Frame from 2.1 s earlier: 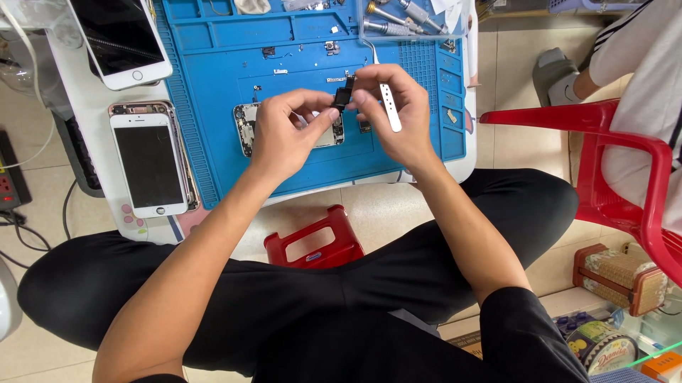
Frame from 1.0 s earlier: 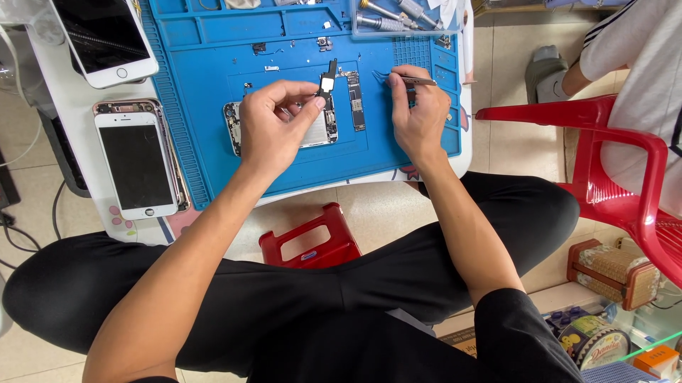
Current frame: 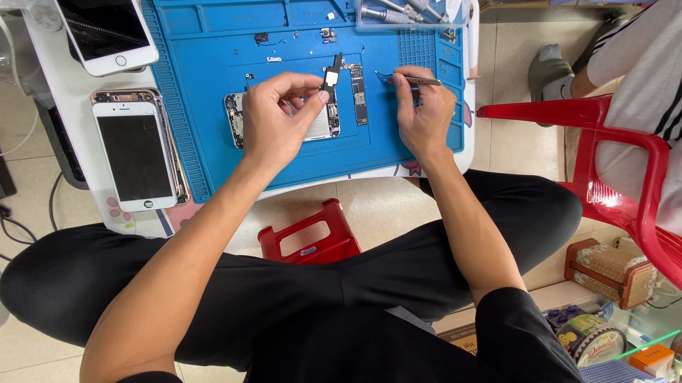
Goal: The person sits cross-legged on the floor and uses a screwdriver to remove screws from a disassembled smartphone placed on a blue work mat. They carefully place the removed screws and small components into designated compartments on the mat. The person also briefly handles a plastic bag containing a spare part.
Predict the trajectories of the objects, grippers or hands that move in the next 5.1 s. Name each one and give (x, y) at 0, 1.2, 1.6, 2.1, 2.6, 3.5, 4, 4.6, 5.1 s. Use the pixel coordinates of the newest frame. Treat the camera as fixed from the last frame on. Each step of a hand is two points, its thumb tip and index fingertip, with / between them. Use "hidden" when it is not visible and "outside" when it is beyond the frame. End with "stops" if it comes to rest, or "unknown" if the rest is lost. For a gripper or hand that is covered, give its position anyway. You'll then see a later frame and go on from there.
small black phone speaker module: (331, 77) (329, 75) (329, 75) (330, 75) (330, 78) (354, 106) (392, 64) (390, 64) (385, 67)
curved metal tweezers: (413, 80) (428, 73) (431, 77) (430, 76) (430, 76) (405, 89) (434, 39) (426, 41) (417, 45)
left hand: (325, 94)/(324, 84) (322, 91)/(321, 81) (322, 91)/(320, 81) (323, 91)/(321, 81) (324, 95)/(323, 83) (346, 122)/(344, 108) (334, 118)/(331, 101) (332, 120)/(331, 104) (334, 127)/(331, 107)
right hand: (399, 76)/(397, 72) (416, 69)/(410, 72) (415, 72)/(411, 77) (416, 71)/(412, 75) (416, 72)/(412, 72) (367, 91)/(376, 85) (400, 45)/(406, 40) (397, 41)/(404, 36) (392, 50)/(397, 40)

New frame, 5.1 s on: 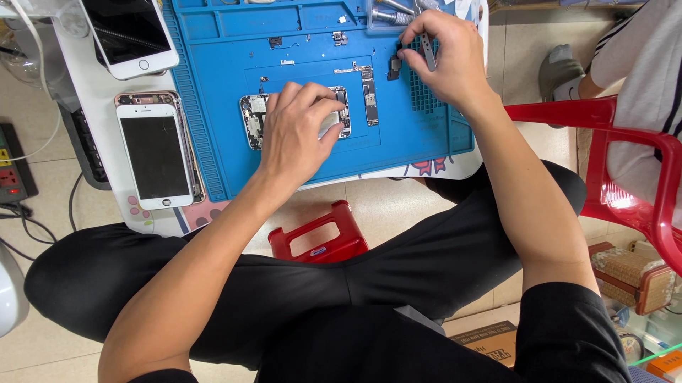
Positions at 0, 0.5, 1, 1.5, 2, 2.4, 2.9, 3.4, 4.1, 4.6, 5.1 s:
curved metal tweezers: (425, 45) (428, 49) (420, 56) (420, 56) (422, 56) (419, 58) (420, 58) (422, 58) (473, 71) (443, 57) (439, 55)
right hand: (401, 50)/(406, 41) (399, 67)/(407, 46) (393, 81)/(405, 51) (392, 81)/(405, 52) (391, 78)/(408, 55) (392, 78)/(405, 54) (391, 75)/(405, 55) (393, 76)/(406, 55) (471, 64)/(451, 52) (426, 50)/(422, 51) (422, 48)/(417, 51)

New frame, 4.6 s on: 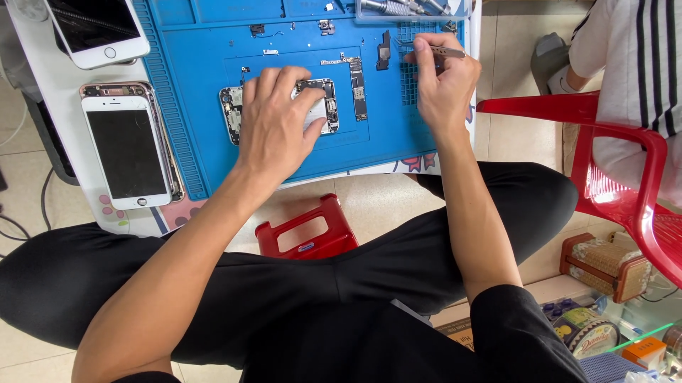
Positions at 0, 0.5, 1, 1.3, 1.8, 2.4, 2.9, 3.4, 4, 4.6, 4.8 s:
curved metal tweezers: (436, 49) (432, 46) (434, 42) (437, 41) (436, 42) (438, 39) (449, 42) (439, 56) (439, 57) (440, 54) (443, 52)
left hand: (325, 119)/(319, 92) (324, 118)/(318, 94) (324, 118)/(318, 95) (324, 119)/(317, 96) (325, 119)/(317, 95) (325, 119)/(317, 95) (324, 118)/(318, 76) (324, 120)/(317, 91) (323, 117)/(323, 86) stops
right hand: (419, 41)/(414, 41) (414, 38)/(409, 42) (422, 35)/(414, 34) (425, 35)/(416, 36) (423, 34)/(414, 36) (426, 30)/(413, 35) (439, 33)/(426, 37) (419, 48)/(415, 45) (422, 50)/(413, 52) (422, 44)/(414, 47) (425, 44)/(417, 43)

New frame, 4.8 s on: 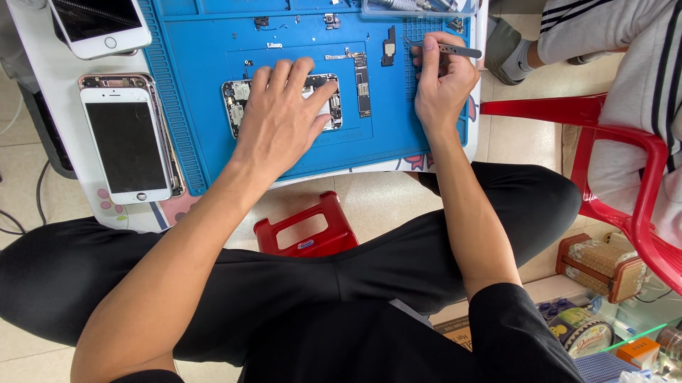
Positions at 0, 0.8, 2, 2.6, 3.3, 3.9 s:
curved metal tweezers: (449, 49) (440, 46) (371, 100) (367, 91) (405, 84) (478, 49)
opened smartphone chassis: (281, 105) (281, 105) (281, 114) (283, 113) (291, 120) (291, 120)
left hand: (325, 114)/(328, 80) (325, 114)/(329, 81) (329, 117)/(316, 71) (329, 115)/(315, 73) (286, 42)/(277, 36) outside
right hand: (431, 40)/(422, 39) (421, 38)/(412, 40) (348, 97)/(350, 96) (344, 91)/(348, 90) (378, 83)/(379, 82) (498, 36)/(490, 40)

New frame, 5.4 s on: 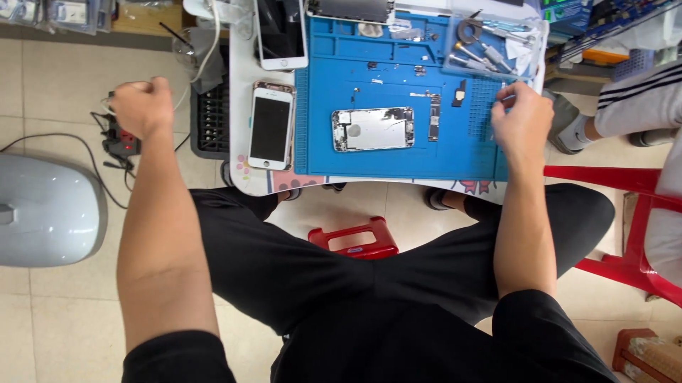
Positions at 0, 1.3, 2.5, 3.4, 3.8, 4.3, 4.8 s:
left hand: (156, 86)/(169, 96) (147, 121)/(169, 101) (123, 57)/(128, 69) (119, 70)/(123, 76) (126, 54)/(134, 67) (187, 46)/(159, 46) (214, 58)/(169, 36)
right hand: (502, 102)/(499, 99) (665, 57)/(653, 53) (647, 61)/(632, 90) (653, 57)/(631, 92) (672, 62)/(633, 96) (654, 69)/(628, 98) (638, 34)/(621, 64)

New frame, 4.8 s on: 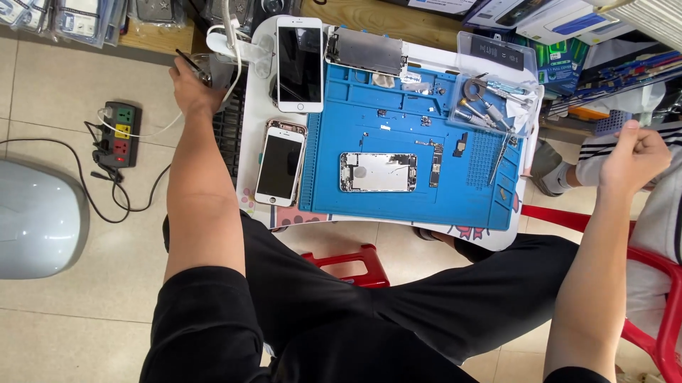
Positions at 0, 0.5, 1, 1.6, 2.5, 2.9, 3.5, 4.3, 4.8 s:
bagged plastic drink cup with straw: (209, 72) (130, 47) (496, 262) (582, 350) (576, 360) (564, 357) (471, 339) (214, 87) (243, 90)
left hand: (228, 87)/(186, 63) (162, 54)/(82, 19) (483, 251)/(498, 248) (597, 360)/(630, 371) (570, 358)/(604, 374) (561, 347)/(590, 368) outside/(473, 287) (227, 95)/(161, 72) (229, 119)/(179, 71)
right hand: (633, 115)/(616, 137) (594, 119)/(586, 134) (573, 124)/(572, 143) (603, 127)/(599, 148) (591, 134)/(587, 148) (587, 134)/(581, 144) (580, 135)/(573, 146) (590, 158)/(585, 160) (585, 146)/(582, 149)

